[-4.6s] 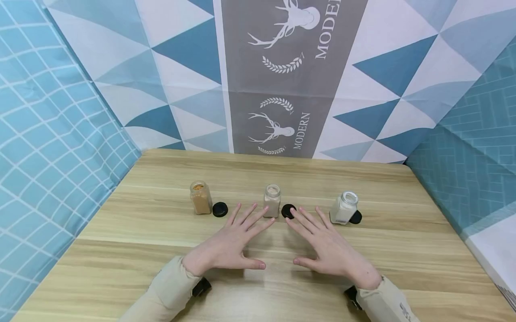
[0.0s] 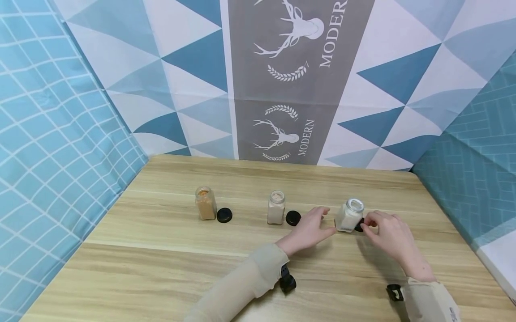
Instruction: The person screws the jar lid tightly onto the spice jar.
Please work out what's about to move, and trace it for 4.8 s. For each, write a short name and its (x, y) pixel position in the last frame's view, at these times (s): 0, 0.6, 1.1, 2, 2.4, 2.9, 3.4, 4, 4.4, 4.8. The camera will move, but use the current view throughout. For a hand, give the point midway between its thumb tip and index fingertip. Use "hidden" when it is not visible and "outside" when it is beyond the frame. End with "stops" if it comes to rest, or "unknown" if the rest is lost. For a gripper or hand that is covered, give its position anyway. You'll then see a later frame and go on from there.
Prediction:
black jar lid: (360, 224) (360, 224) (360, 224) (362, 225) (361, 226) (363, 226) (364, 222) (367, 216) (369, 213) (370, 207)
left hand: (331, 220) (335, 218) (336, 219) (339, 222) (340, 220) stops
right hand: (362, 229) (359, 222) (356, 222) (357, 228) (358, 230) (358, 229) (359, 224) (360, 219) (361, 215) (364, 205)

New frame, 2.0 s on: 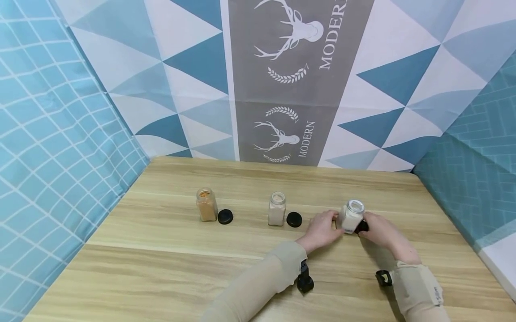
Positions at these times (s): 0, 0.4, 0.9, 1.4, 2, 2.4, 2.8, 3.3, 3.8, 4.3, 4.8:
black jar lid: (362, 226) (362, 227) (364, 227) (365, 223) (368, 217) (369, 214) (370, 208) (372, 207) (373, 204) (373, 201) (373, 197)
right hand: (358, 229) (359, 231) (359, 231) (360, 225) (360, 220) (362, 216) (365, 207) (370, 202) (374, 199) (375, 195) (374, 193)

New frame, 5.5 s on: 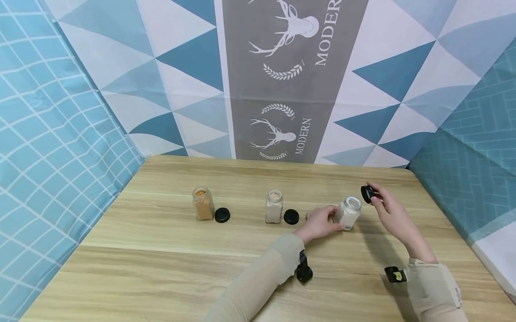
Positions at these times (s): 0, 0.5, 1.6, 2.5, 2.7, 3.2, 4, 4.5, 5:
black jar lid: (368, 193) (364, 194) (358, 198) (354, 202) stops
right hand: (368, 189) (363, 192) (357, 197) (350, 202) stops

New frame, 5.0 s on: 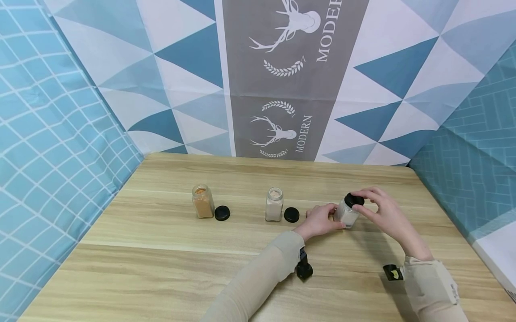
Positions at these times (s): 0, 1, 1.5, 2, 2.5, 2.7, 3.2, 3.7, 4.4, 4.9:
right hand: (351, 202) (350, 203) (352, 204) (355, 204) (358, 204) (358, 205) (354, 200) (349, 199) (344, 197) (342, 196)

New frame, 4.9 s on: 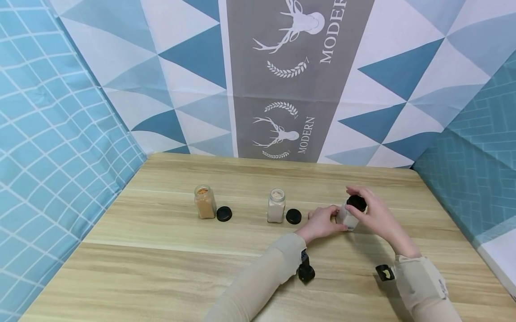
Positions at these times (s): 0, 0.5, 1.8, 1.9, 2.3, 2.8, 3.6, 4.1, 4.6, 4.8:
right hand: (345, 198) (343, 198) (346, 199) (346, 199) (348, 200) (350, 202) (357, 205) (361, 207) stops

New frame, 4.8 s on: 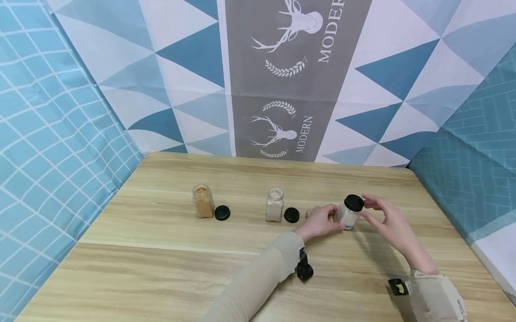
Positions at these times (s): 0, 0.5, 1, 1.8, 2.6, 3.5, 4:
right hand: (361, 205) (361, 203) (360, 203) (355, 203) (352, 202) stops

